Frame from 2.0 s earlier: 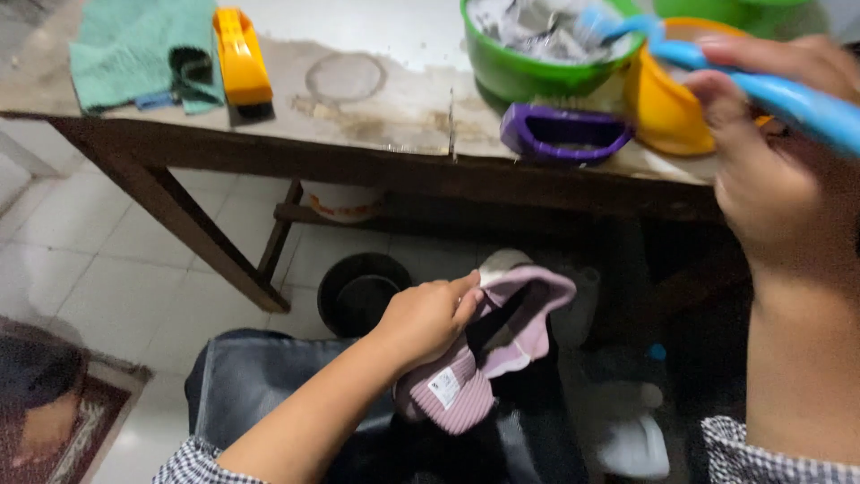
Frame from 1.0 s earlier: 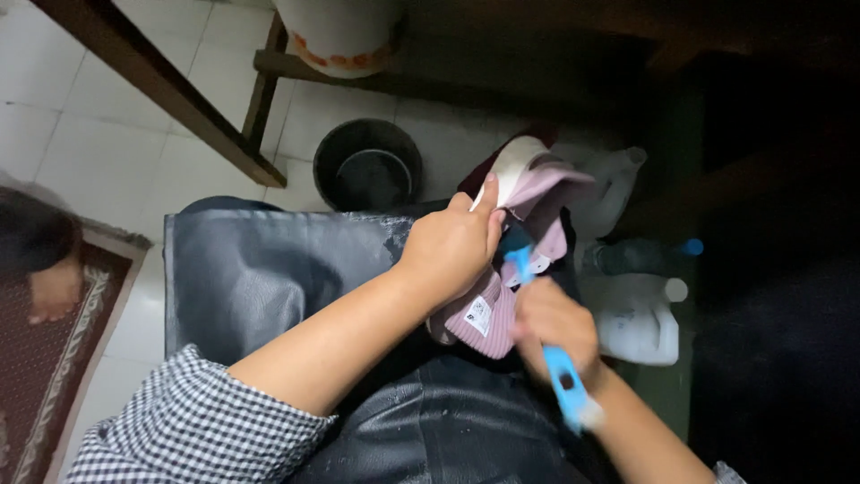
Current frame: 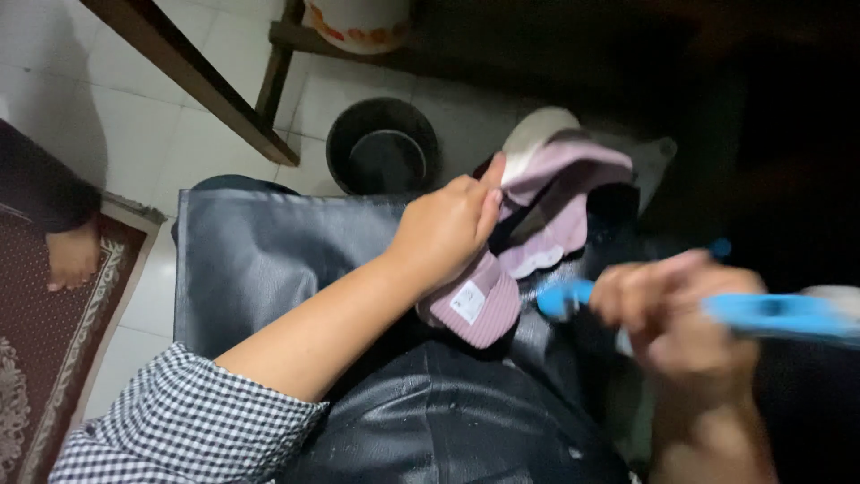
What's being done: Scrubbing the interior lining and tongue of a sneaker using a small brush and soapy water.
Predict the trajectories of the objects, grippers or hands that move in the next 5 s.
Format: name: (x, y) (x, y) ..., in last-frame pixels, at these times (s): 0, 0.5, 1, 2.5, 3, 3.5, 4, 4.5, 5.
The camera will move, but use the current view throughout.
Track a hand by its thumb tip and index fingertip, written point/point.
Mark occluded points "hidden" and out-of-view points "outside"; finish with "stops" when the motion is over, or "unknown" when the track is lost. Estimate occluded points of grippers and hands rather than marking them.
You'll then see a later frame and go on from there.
blue long-handled brush: (692, 309) (602, 278) (709, 266) (601, 223) (716, 210) (660, 240) (612, 247) (714, 195) (619, 221)
left hand: (493, 200)/(495, 168) (475, 188)/(489, 167) (497, 202)/(498, 162) (497, 204)/(505, 163) (515, 220)/(515, 170) (514, 221)/(516, 170) (502, 212)/(507, 166) (495, 204)/(504, 166) (500, 201)/(497, 190)
right hand: (656, 266)/(636, 326) (601, 247)/(600, 300) (713, 222)/(685, 291) (618, 167)/(605, 223) (800, 160)/(743, 225) (721, 184)/(680, 246) (647, 203)/(618, 247) (698, 150)/(665, 209) (597, 192)/(582, 253)

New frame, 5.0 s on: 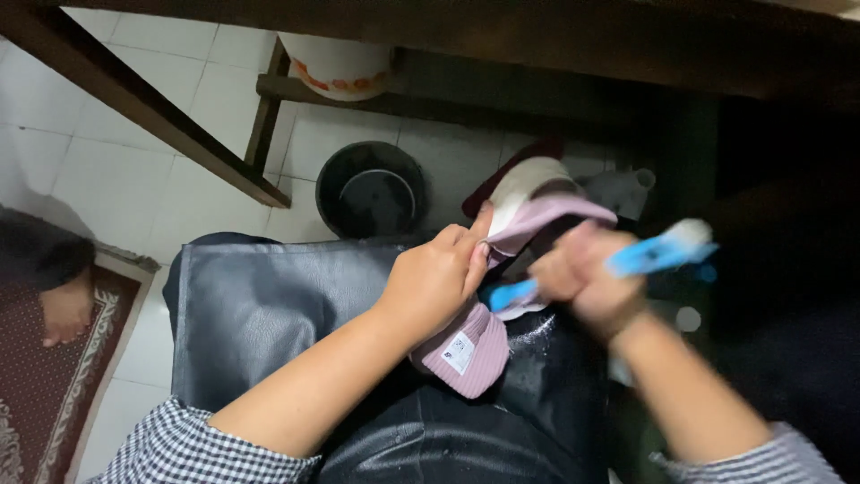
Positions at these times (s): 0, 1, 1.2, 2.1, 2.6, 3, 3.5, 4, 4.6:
blue long-handled brush: (598, 269) (597, 264) (669, 267) (578, 345) (679, 340) (650, 355) (636, 355) (556, 350) (568, 323)
left hand: (484, 251)/(481, 237) (477, 247)/(484, 209) (488, 249)/(490, 207) (479, 247)/(483, 204) (483, 249)/(479, 204) (481, 249)/(480, 204) (478, 250)/(478, 206) (478, 252)/(479, 208) (475, 258)/(480, 214)
right hand: (575, 243)/(566, 300) (604, 227)/(600, 268) (692, 220)/(637, 268) (566, 314)/(555, 358) (641, 295)/(628, 359) (616, 304)/(597, 352) (600, 302)/(594, 368) (532, 309)/(544, 353) (543, 276)/(547, 325)

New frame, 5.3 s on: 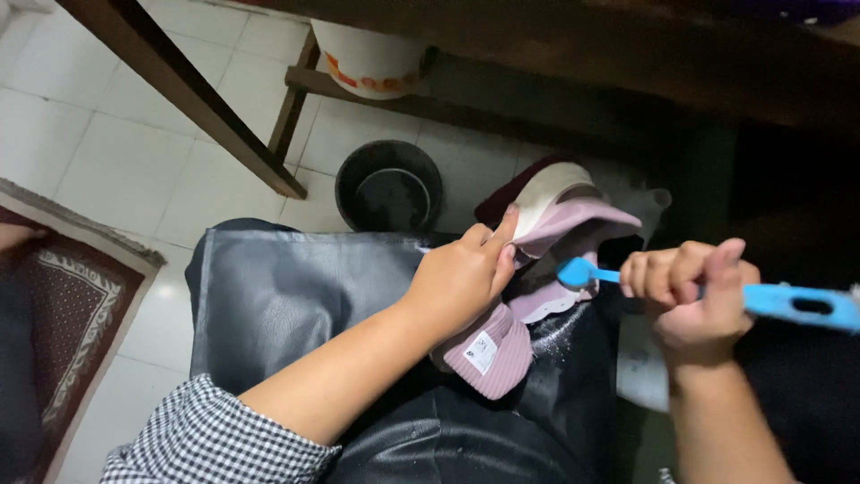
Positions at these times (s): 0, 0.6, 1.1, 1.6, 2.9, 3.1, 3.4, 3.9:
pink sneaker: (532, 277) (545, 284) (560, 35) (497, 130) (514, 367) (504, 372) stops
blue long-handled brush: (709, 292) outside hidden hidden (612, 417) (610, 413) (592, 421) (584, 416)
left hand: (511, 255)/(514, 211) (556, 200)/(513, 239) outside outside/(434, 37) (473, 336)/(498, 319) (471, 336)/(492, 288) (484, 331)/(492, 287) (481, 331)/(492, 278)

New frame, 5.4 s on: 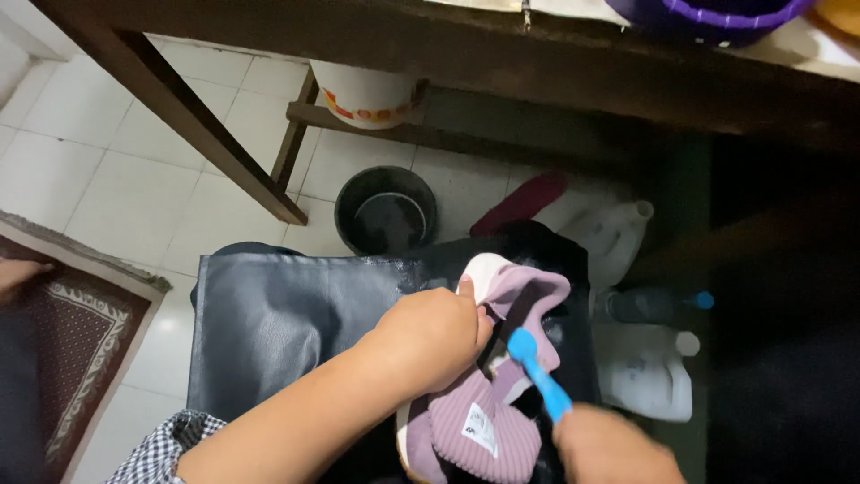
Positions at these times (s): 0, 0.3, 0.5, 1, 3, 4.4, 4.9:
blue long-handled brush: (564, 417) (579, 386) (588, 402) (618, 388) (637, 398) (652, 373) (570, 343)
left hand: (451, 332)/(469, 301) (440, 334)/(468, 303) (456, 329)/(467, 288) (474, 320)/(466, 280) (454, 332)/(463, 287) (449, 329)/(462, 285) (460, 311)/(452, 292)
right hand: (575, 414)/(585, 406) (570, 424)/(558, 425) (602, 439)/(598, 444) (614, 386)/(624, 410) (629, 371)/(638, 415) (599, 327)/(619, 382) (515, 314)/(554, 360)

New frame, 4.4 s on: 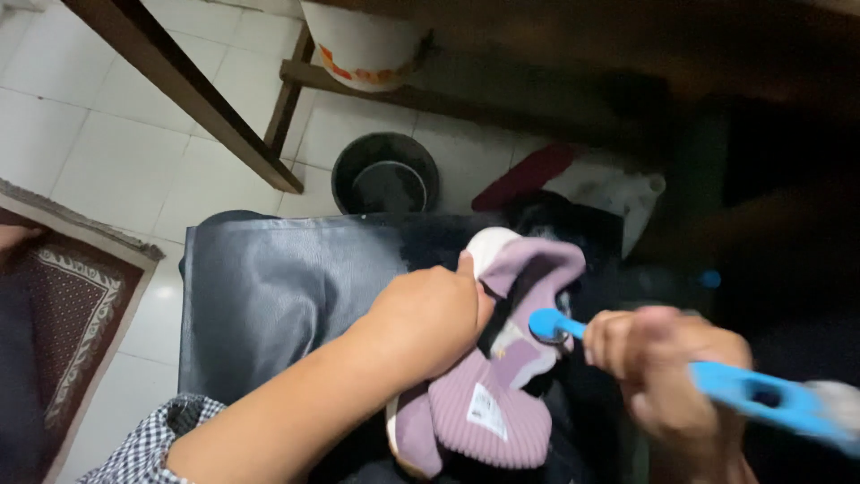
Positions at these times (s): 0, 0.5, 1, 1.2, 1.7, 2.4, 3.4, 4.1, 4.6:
blue long-handled brush: (679, 374) (586, 336) (706, 356) (613, 336) (715, 370) (714, 365) (762, 340) (742, 339) (720, 322)
left hand: (455, 315)/(468, 268) (467, 296)/(458, 275) (478, 293)/(460, 267) (475, 293)/(458, 267) (450, 315)/(467, 275) (466, 300)/(466, 264) (472, 295)/(463, 263) (472, 296)/(463, 261) (472, 306)/(468, 261)
right hand: (622, 322)/(640, 380) (528, 303)/(568, 353) (622, 300)/(619, 371) (579, 281)/(581, 346) (641, 312)/(658, 374) (673, 312)/(663, 374) (787, 340)/(741, 375) (834, 325)/(752, 367) (777, 288)/(710, 345)

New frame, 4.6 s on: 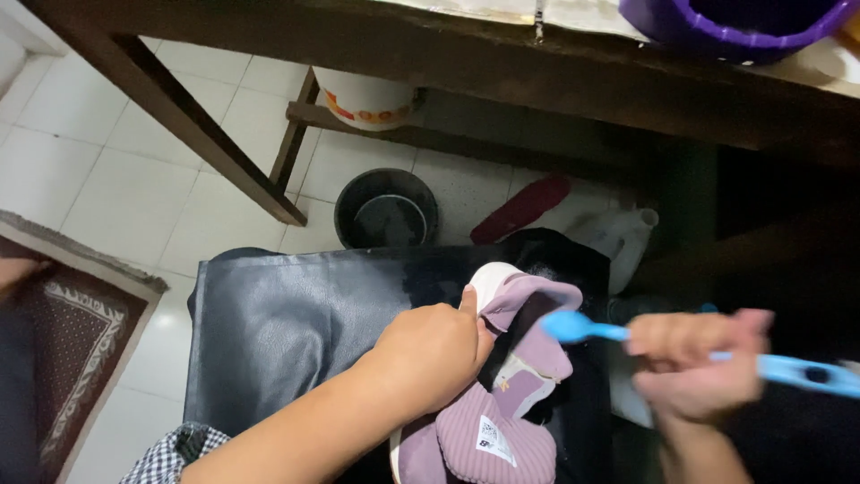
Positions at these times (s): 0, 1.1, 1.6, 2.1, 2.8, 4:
blue long-handled brush: (705, 354) (630, 380) (667, 422) (720, 419) (718, 415) (632, 406)
right hand: (755, 321)/(698, 376) (700, 347)/(657, 391) (666, 379)/(613, 392) (734, 406)/(694, 426) (701, 458)/(701, 418) (580, 373)/(597, 415)

